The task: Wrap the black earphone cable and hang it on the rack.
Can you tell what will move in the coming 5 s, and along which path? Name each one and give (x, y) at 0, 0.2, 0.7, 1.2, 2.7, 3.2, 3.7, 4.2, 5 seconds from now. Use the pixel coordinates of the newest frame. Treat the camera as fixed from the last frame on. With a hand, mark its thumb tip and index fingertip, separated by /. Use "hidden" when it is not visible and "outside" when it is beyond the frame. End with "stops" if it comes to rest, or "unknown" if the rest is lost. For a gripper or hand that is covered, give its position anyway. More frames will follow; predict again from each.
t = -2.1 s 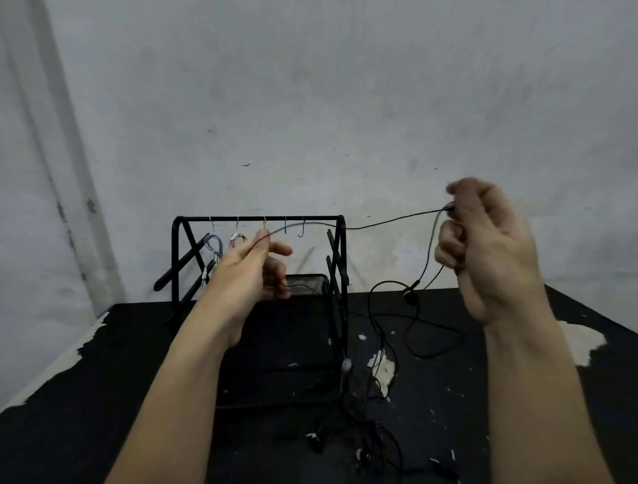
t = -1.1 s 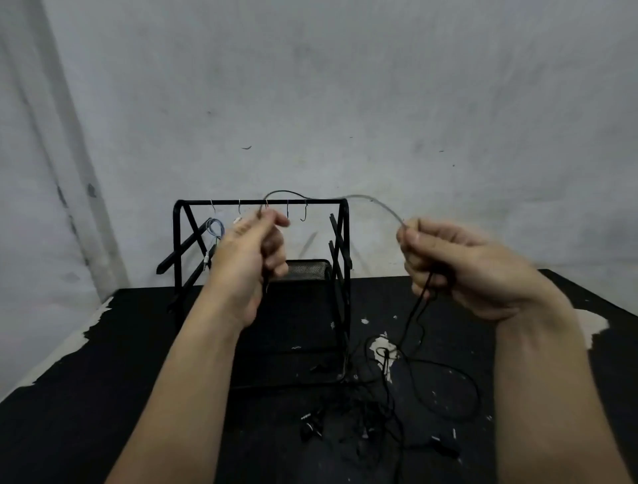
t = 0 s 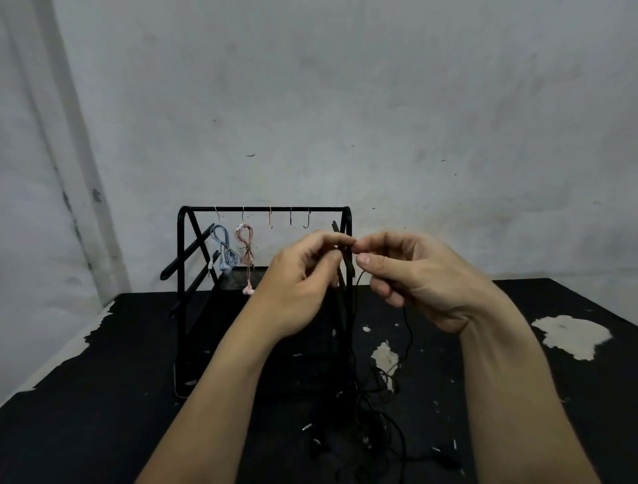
black earphone cable: (354, 254) (360, 265) (323, 238) (321, 201) (337, 233) (344, 225) (347, 233) (342, 233) (383, 214)
left hand: (338, 252)/(355, 239) (331, 237)/(338, 234) (261, 206)/(265, 216) (221, 188)/(231, 192) (306, 234)/(311, 247) (292, 224)/(298, 246) (307, 231)/(313, 237) (325, 232)/(328, 240) (293, 237)/(274, 262)
right hand: (355, 260)/(351, 252) (367, 258)/(360, 241) (372, 270)/(374, 276) (407, 222)/(415, 230) (362, 228)/(349, 230) (385, 213)/(374, 221) (362, 249)/(352, 223) (352, 242)/(347, 246) (466, 189)/(459, 194)

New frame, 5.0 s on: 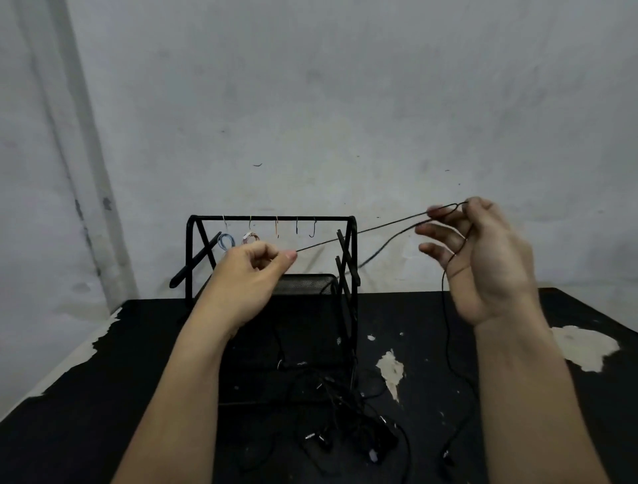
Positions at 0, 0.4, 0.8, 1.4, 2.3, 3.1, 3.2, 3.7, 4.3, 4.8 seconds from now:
black earphone cable: (389, 226) (366, 226) (380, 259) (349, 262) (347, 241) (341, 202) (338, 209) (352, 276) (337, 251) (378, 243)
left hand: (301, 247)/(281, 272) (257, 227)/(250, 228) (296, 345)/(329, 301) (343, 268)/(347, 268) (343, 258)/(340, 259) (230, 203)/(253, 225) (222, 201)/(244, 230) (274, 252)/(274, 265) (331, 265)/(318, 293) (364, 291)/(344, 319)
right hand: (471, 202)/(464, 206) (461, 205)/(455, 211) (373, 242)/(372, 250) (353, 260)/(345, 260) (375, 239)/(360, 250) (462, 185)/(453, 195) (456, 191)/(450, 201) (429, 240)/(420, 243) (358, 237)/(356, 261) (428, 216)/(424, 210)

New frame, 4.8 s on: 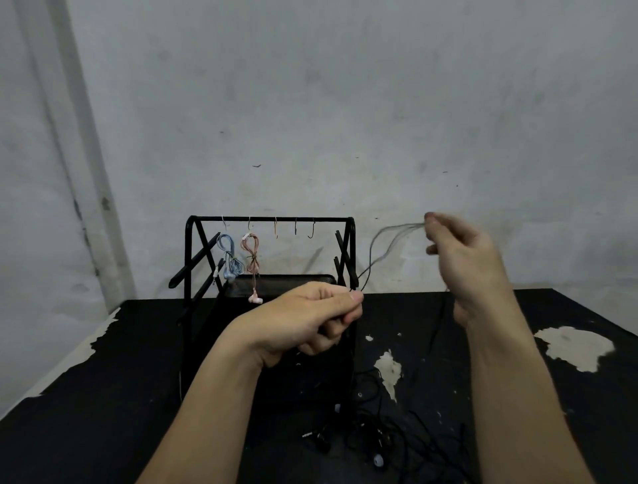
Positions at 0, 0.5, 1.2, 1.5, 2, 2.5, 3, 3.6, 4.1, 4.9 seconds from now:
black earphone cable: (377, 245) (347, 256) (306, 293) (294, 288) (308, 283) (331, 303) (289, 279) (302, 294) (319, 293) (308, 292)
left hand: (363, 292)/(342, 320) (337, 256)/(323, 284) (307, 233)/(344, 239) (283, 228)/(314, 221) (326, 265)/(350, 283) (353, 276)/(352, 308) (279, 224)/(317, 221) (318, 269)/(341, 287) (339, 264)/(333, 295) (323, 272)/(340, 296)
right hand: (426, 218)/(422, 212) (356, 259)/(347, 278) (315, 302)/(312, 329) (294, 359)/(295, 386) (338, 290)/(338, 314) (343, 256)/(343, 264) (297, 286)/(289, 306) (329, 301)/(329, 328) (325, 257)/(324, 267) (331, 309)/(327, 332)

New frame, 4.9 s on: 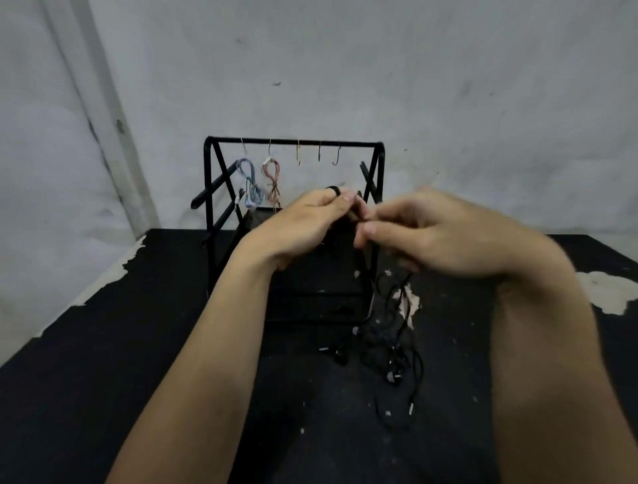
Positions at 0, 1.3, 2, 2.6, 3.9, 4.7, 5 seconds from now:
black earphone cable: (335, 212) (233, 158) (272, 146) (285, 229) (259, 193) (266, 181) (266, 179)
left hand: (352, 193)/(369, 219) (202, 95)/(241, 88) (257, 87)/(293, 91) (316, 190)/(320, 229) (261, 150)/(290, 164) (273, 150)/(267, 177) (271, 147)/(267, 172)
right hand: (361, 227)/(356, 251) (344, 312)/(337, 315) (296, 237)/(282, 251) (325, 202)/(317, 220) (288, 272)/(289, 293) (352, 242)/(341, 256) (358, 208)/(323, 216)

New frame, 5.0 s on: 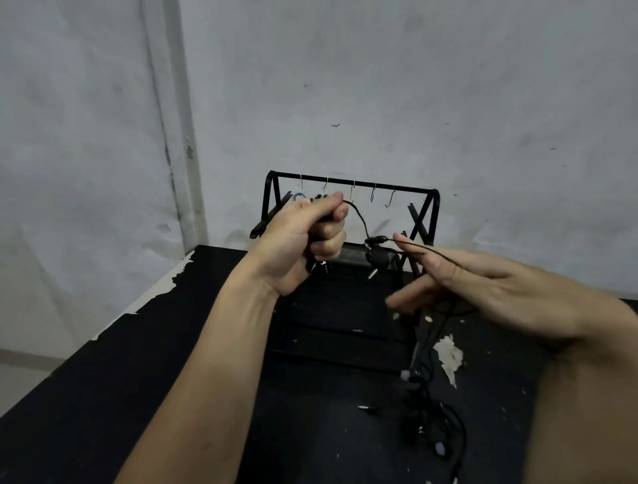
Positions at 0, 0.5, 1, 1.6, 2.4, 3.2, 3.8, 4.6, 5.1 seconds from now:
black earphone cable: (334, 225) (333, 231) (344, 237) (302, 207) (375, 274) (333, 248) (349, 243) (331, 241) (335, 200)
left hand: (339, 193)/(334, 218) (348, 191)/(346, 217) (364, 199)/(368, 225) (302, 170)/(314, 182) (408, 263)/(394, 298) (363, 203)/(346, 230) (365, 210)/(342, 239) (347, 202)/(311, 232) (334, 191)/(337, 206)
right hand: (427, 266)/(384, 266) (411, 271)/(395, 274) (365, 274)/(376, 273) (373, 375)/(379, 369) (388, 233)/(378, 240) (350, 248)/(330, 238) (381, 226)/(374, 243) (341, 215)/(332, 239) (342, 191)/(337, 219)

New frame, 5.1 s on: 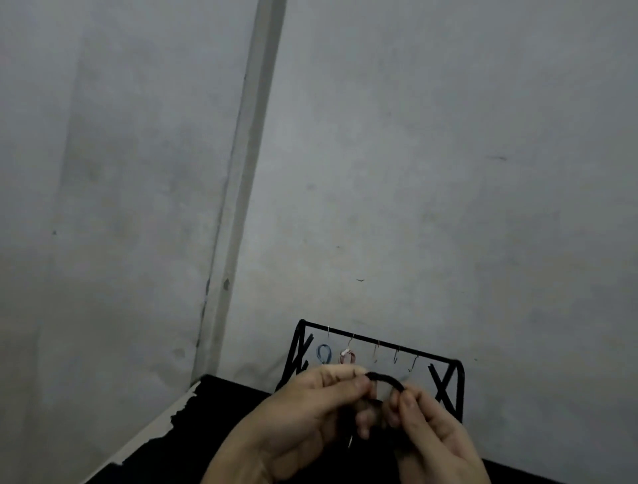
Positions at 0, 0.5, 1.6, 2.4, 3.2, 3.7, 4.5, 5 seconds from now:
black earphone cable: (379, 394) (369, 427) (325, 433) (328, 427) (338, 423) (343, 413) (364, 388) (369, 394)
left hand: (377, 382)/(379, 398) (356, 413)/(352, 399) (310, 417)/(303, 401) (319, 420)/(306, 373) (325, 411)/(324, 403) (330, 398)/(332, 396) (351, 381)/(346, 370) (364, 394)/(365, 379)
right hand: (389, 391)/(380, 416) (385, 425)/(373, 420) (330, 431)/(323, 436) (335, 427)/(341, 410) (348, 422)/(338, 418) (354, 414)/(344, 410) (381, 399)/(379, 375) (376, 400)/(381, 386)

